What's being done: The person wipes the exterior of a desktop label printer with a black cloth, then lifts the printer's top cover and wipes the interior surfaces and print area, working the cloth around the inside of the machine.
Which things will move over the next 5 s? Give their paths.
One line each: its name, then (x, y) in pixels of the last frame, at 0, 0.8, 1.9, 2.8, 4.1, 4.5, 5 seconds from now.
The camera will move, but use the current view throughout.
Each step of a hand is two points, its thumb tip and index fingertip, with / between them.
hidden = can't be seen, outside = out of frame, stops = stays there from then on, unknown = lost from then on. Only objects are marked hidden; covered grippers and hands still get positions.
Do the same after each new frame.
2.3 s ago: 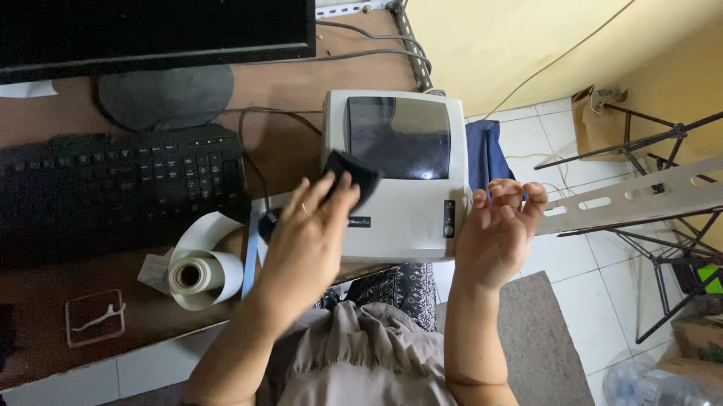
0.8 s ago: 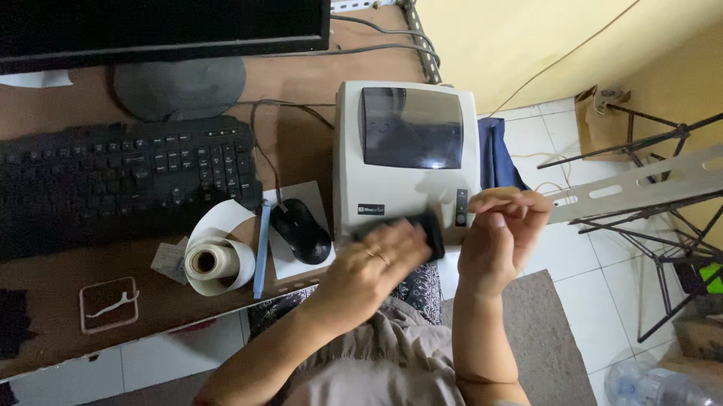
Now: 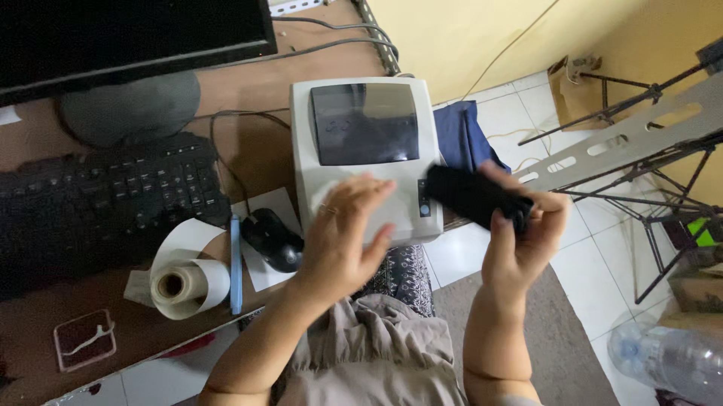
black cloth: (474, 197) (412, 163) (414, 139) (450, 254) (401, 207) (378, 205) (386, 187)
left hand: (395, 222)/(389, 186) (381, 212)/(362, 156) (382, 211)/(371, 160) (381, 206)/(374, 162) (352, 220)/(352, 180) (360, 226)/(354, 181) (360, 225)/(352, 180)
right hand: (492, 215)/(511, 206) (388, 224)/(388, 161) (419, 163)/(418, 107) (473, 262)/(451, 230) (371, 268)/(372, 214) (344, 262)/(336, 212) (366, 228)/(361, 177)

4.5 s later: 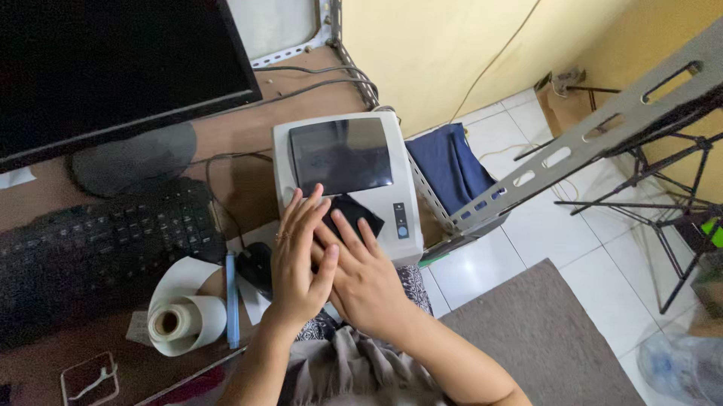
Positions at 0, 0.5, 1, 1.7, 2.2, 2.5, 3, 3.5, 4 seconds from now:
black cloth: (352, 221) (358, 204) (356, 185) (307, 137) (354, 169) (353, 205) (331, 218) (434, 215) (334, 243)
left hand: (333, 242)/(323, 201) (333, 241)/(322, 200) (325, 238)/(312, 196) (346, 240)/(320, 189) (345, 243)/(303, 188) (336, 250)/(296, 191) (304, 255)/(281, 187) (291, 251)/(274, 185) (260, 256)/(269, 188)
right hand: (326, 279)/(312, 231) (343, 245)/(333, 196) (345, 232)/(329, 184) (309, 177)/(282, 136) (341, 223)/(339, 164) (347, 246)/(338, 194) (336, 269)/(313, 231) (444, 234)/(438, 210) (319, 296)/(298, 269)

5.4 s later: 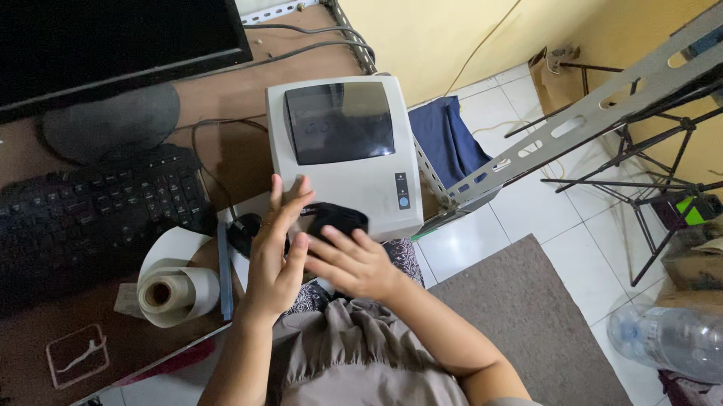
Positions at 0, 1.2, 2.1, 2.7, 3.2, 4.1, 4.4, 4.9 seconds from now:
black cloth: (334, 226) (298, 109) (398, 127) (324, 171) (274, 135) (269, 122) (269, 88) (359, 307)
left hand: (306, 234)/(309, 194) (352, 174)/(321, 120) (396, 173)/(401, 163) (342, 217)/(350, 207) (303, 176)/(299, 145) (269, 144)/(288, 97) (270, 98)/(280, 64) (344, 282)/(367, 278)
right hand: (324, 261)/(306, 250) (399, 181)/(398, 141) (418, 180)/(443, 149) (411, 179)/(429, 151) (410, 182)/(424, 154) (408, 178)/(422, 152) (408, 179)/(418, 150) (410, 185)/(414, 163)

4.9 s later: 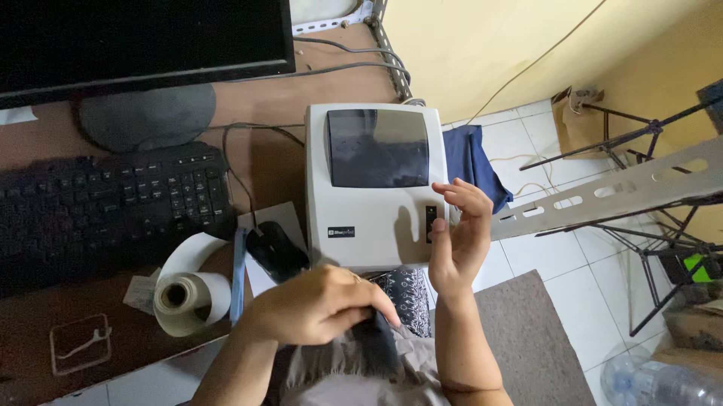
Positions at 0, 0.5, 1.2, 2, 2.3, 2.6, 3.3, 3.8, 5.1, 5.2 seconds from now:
black cloth: (378, 338) (428, 227) (370, 213) (428, 131) (413, 176) (350, 199) (393, 199) (350, 219) (383, 219) (372, 228)
left hand: (365, 310)/(390, 311) (366, 239)/(357, 199) (354, 235)/(330, 180) (372, 233)/(340, 180) (360, 228)/(339, 180) (348, 226)/(326, 175) (349, 238)/(330, 173) (340, 235)/(325, 174) (370, 233)/(350, 183) (371, 233)/(351, 183)
right hand: (440, 217)/(448, 197) (431, 229)/(452, 224) (383, 260)/(363, 225) (429, 158)/(430, 119) (411, 216)/(408, 172) (359, 257)/(345, 210) (384, 257)/(382, 208) (333, 287)/(329, 239) (348, 263)/(361, 222) (340, 268)/(345, 230)

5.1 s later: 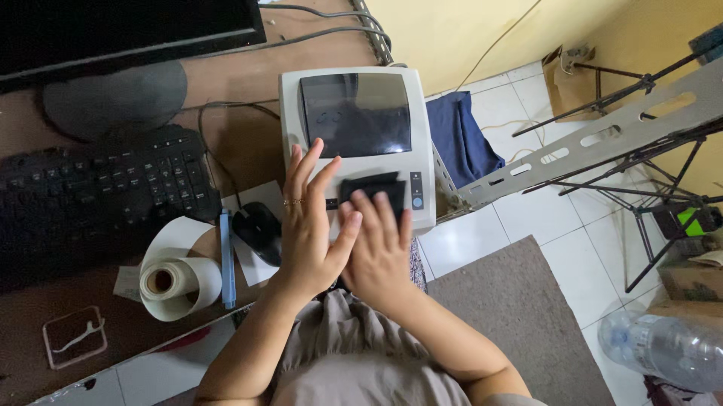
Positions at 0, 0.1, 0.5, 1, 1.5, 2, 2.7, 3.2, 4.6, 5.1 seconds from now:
black cloth: (373, 197) (362, 207) (426, 203) (376, 198) (415, 176) (355, 285) (307, 108) (350, 85) (315, 207) (313, 177)
left hand: (358, 210)/(335, 159) (359, 210)/(336, 159) (362, 212)/(329, 160) (356, 215)/(329, 164) (355, 218)/(322, 163) (278, 229)/(276, 185) (359, 249)/(282, 168) (359, 248)/(280, 167) (295, 202)/(282, 201) (315, 223)/(320, 185)
right hand: (339, 244)/(350, 201) (332, 249)/(335, 210) (376, 241)/(407, 199) (370, 252)/(358, 216) (392, 220)/(399, 172) (386, 272)/(359, 270) (305, 180)/(278, 135) (350, 97)/(344, 65) (426, 220)/(412, 210) (456, 198)/(451, 191)

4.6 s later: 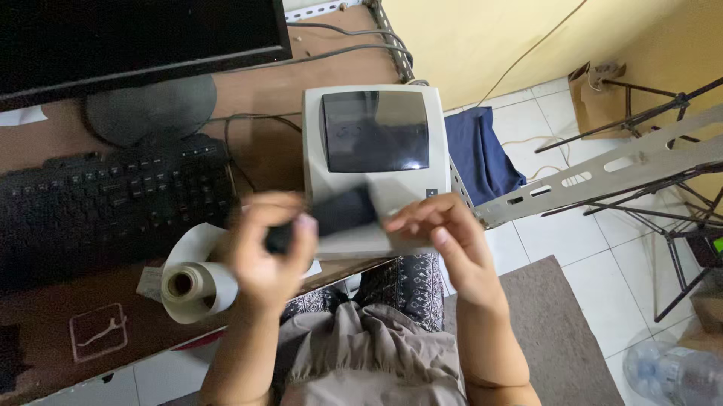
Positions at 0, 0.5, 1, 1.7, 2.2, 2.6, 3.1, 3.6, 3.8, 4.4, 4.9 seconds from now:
black cloth: (325, 218) (325, 187) (320, 82) (315, 86) (374, 227) (415, 249) (441, 128) (452, 178) (455, 192) (453, 232) (359, 214)
left hand: (306, 212)/(293, 211) (326, 233)/(331, 195) (315, 113)/(318, 99) (335, 108)/(331, 82) (373, 240)/(380, 221) (380, 244)/(381, 225) (399, 226)/(390, 175) (399, 220)/(390, 172) (398, 217)/(383, 165) (337, 259)/(293, 215) (293, 268)/(289, 209)
right hand: (435, 234)/(421, 223) (466, 211)/(461, 205) (462, 216)/(455, 198) (460, 215)/(453, 196) (461, 210)/(459, 205) (423, 256)/(432, 236) (422, 167)/(435, 125) (434, 149)/(422, 148) (449, 195)/(435, 186) (451, 225)/(438, 213) (349, 267)/(336, 226)

